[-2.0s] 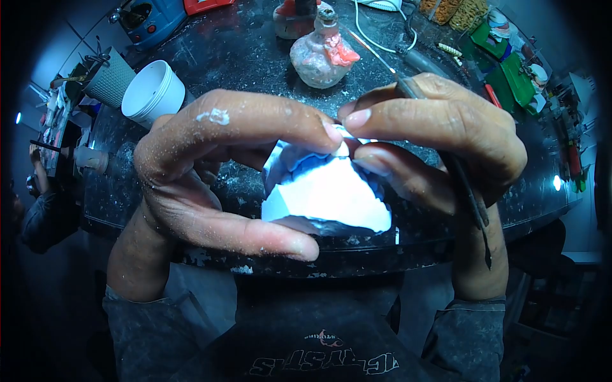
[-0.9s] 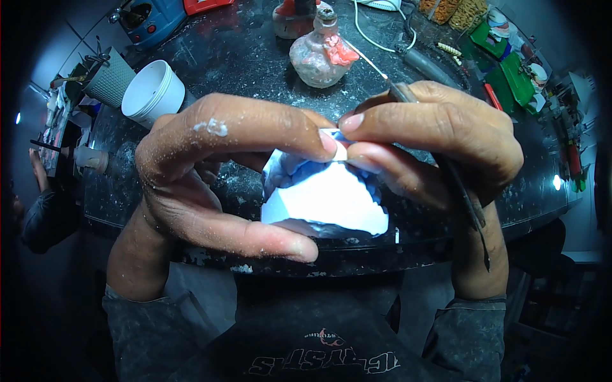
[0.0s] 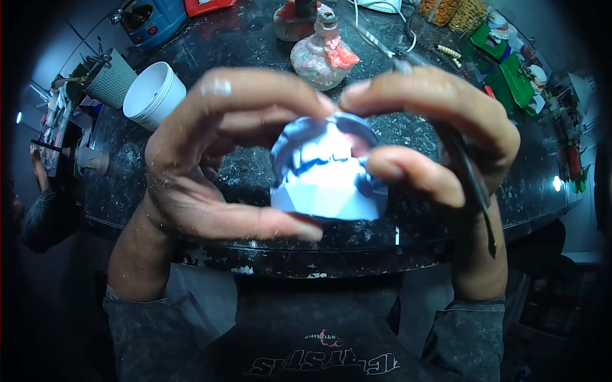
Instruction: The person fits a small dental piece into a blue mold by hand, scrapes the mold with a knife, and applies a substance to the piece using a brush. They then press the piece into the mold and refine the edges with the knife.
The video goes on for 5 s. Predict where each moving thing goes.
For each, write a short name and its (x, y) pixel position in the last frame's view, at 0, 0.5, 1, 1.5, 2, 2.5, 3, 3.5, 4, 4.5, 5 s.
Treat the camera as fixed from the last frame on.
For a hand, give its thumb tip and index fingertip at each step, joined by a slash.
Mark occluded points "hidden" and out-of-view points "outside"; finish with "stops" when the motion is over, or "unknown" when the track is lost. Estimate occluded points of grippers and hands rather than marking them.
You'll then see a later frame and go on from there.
blue dental mold: (327, 168) (313, 109) (307, 104) (278, 83) (304, 110) (312, 131) (313, 135) (314, 137) (315, 139) stops
wooden-handled wax knife: (456, 148) (392, 133) (434, 122) (377, 193) (316, 181) stops
small artificial tooth: (341, 150) (323, 112) (316, 103) (281, 86) (311, 112) (325, 138) (328, 138) (330, 145) stops
left hand: (295, 235)/(299, 95) (280, 162)/(284, 57) (281, 152)/(290, 54) (248, 142)/(251, 30) (276, 165)/(287, 61) (286, 184)/(304, 80) (287, 191)/(308, 86) unknown
right hand: (365, 179)/(363, 88) (340, 145)/(334, 61) (372, 117)/(374, 20) (356, 170)/(385, 178) (388, 81)/(392, 67) (329, 144)/(347, 118) (333, 135)/(333, 110) (321, 133)/(340, 123) (342, 129)/(353, 121) (343, 124)/(354, 120) (348, 121)/(361, 127)

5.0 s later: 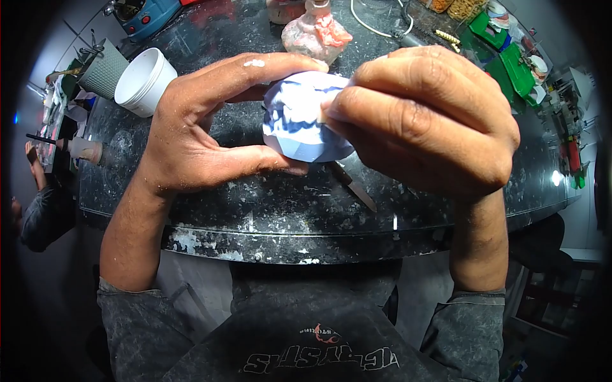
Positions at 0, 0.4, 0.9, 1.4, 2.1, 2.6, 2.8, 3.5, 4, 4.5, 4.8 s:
blue dental mold: (308, 117) (308, 118) (309, 118) (310, 117) (310, 108) (277, 60) (275, 58) (287, 69) (294, 63) stops
small artificial tooth: (324, 114) (324, 115) (325, 115) (324, 114) (321, 107) (282, 60) (280, 57) (293, 64) (307, 61) stops
left hand: (282, 174)/(306, 67) (281, 178)/(303, 67) (284, 178)/(305, 67) (285, 181)/(308, 65) (281, 167)/(301, 57) (256, 97)/(268, 25) (253, 95)/(266, 26) (261, 106)/(277, 30) (257, 96)/(273, 24) (254, 93)/(272, 26) (252, 93)/(272, 27)
right hand: (340, 92)/(353, 94) (345, 94)/(352, 100) (344, 103)/(353, 97) (341, 113)/(345, 88) (359, 106)/(338, 57) (358, 54)/(388, 75) (340, 68)/(363, 80) (317, 110)/(313, 23) (322, 104)/(322, 23) stops

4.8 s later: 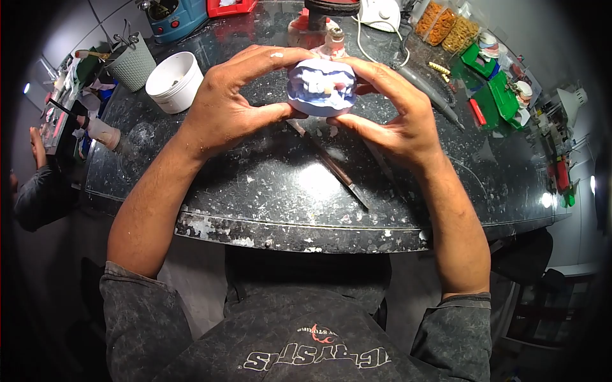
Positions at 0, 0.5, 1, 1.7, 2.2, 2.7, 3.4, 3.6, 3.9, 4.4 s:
blue dental mold: (321, 88) (322, 89) (320, 99) (325, 142) (322, 146) (321, 148) (322, 148) (322, 149) (321, 148) (327, 143)
small artificial tooth: (328, 89) (328, 89) (323, 93) (337, 134) (336, 139) (335, 142) (334, 142) (334, 142) (333, 142) hidden
left hand: (282, 106)/(307, 57) (284, 108)/(307, 56) (306, 138)/(318, 64) (307, 176)/(329, 111) (306, 179)/(326, 116) (304, 181)/(327, 117) (307, 180)/(327, 117) (305, 181)/(328, 119) (305, 179)/(326, 118) (306, 176)/(330, 112)
right hand: (337, 120)/(341, 59) (339, 119)/(342, 59) (339, 129)/(343, 62) (354, 132)/(353, 124) (352, 137)/(350, 128) (352, 139)/(350, 129) (349, 140)/(349, 128) (349, 141)/(349, 128) (348, 141)/(349, 128) (358, 140)/(353, 117)

